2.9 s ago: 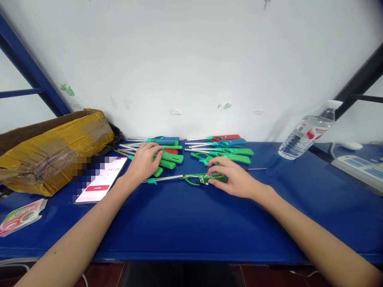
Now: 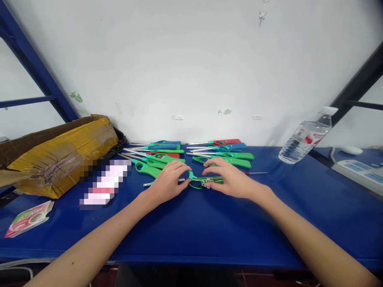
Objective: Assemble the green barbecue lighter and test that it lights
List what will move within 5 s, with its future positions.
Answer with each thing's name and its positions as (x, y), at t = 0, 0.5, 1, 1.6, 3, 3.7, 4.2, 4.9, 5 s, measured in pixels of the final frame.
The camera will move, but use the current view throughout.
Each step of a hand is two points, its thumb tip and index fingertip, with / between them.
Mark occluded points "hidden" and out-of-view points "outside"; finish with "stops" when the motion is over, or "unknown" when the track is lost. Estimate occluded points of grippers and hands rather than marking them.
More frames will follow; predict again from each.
left hand: (190, 179)/(192, 173) (190, 182)/(193, 176) (191, 185)/(193, 179) (195, 185)/(196, 179) (195, 183)/(197, 182) stops
right hand: (206, 185)/(202, 178) (206, 190)/(207, 189) (205, 183)/(206, 186) (204, 182)/(205, 184) stops

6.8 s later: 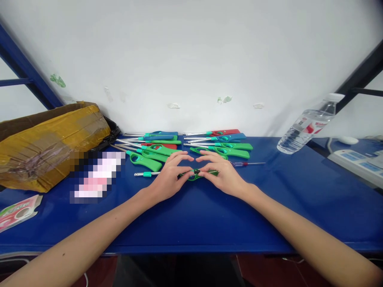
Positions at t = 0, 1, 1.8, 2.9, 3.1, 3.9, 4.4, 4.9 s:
left hand: (192, 172)/(195, 174) (192, 175)/(193, 170) (192, 174)/(192, 173) (193, 177)/(193, 172) (191, 182)/(191, 168) (190, 182)/(189, 173) stops

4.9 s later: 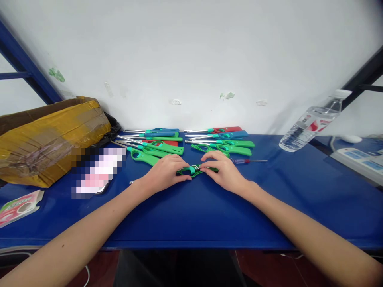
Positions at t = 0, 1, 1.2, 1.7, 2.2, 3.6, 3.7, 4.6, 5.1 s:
right hand: (203, 168)/(199, 171) (206, 174)/(198, 174) (206, 174)/(199, 175) (206, 172)/(199, 170) (205, 175)/(199, 176) (202, 179)/(203, 171) (203, 178)/(202, 170) (202, 180)/(195, 171) (199, 179)/(192, 174)

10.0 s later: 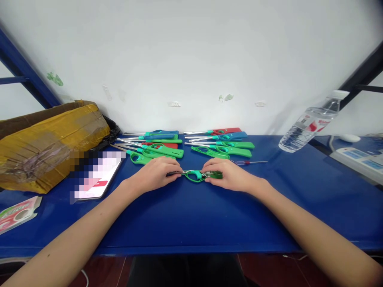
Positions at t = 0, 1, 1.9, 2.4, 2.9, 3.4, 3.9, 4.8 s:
left hand: (179, 175)/(184, 175) (184, 176)/(184, 174) (186, 172)/(192, 174) (185, 173)/(191, 174) (186, 172)/(190, 175) (185, 172)/(190, 173) (183, 173)/(194, 175) (179, 175)/(181, 177)

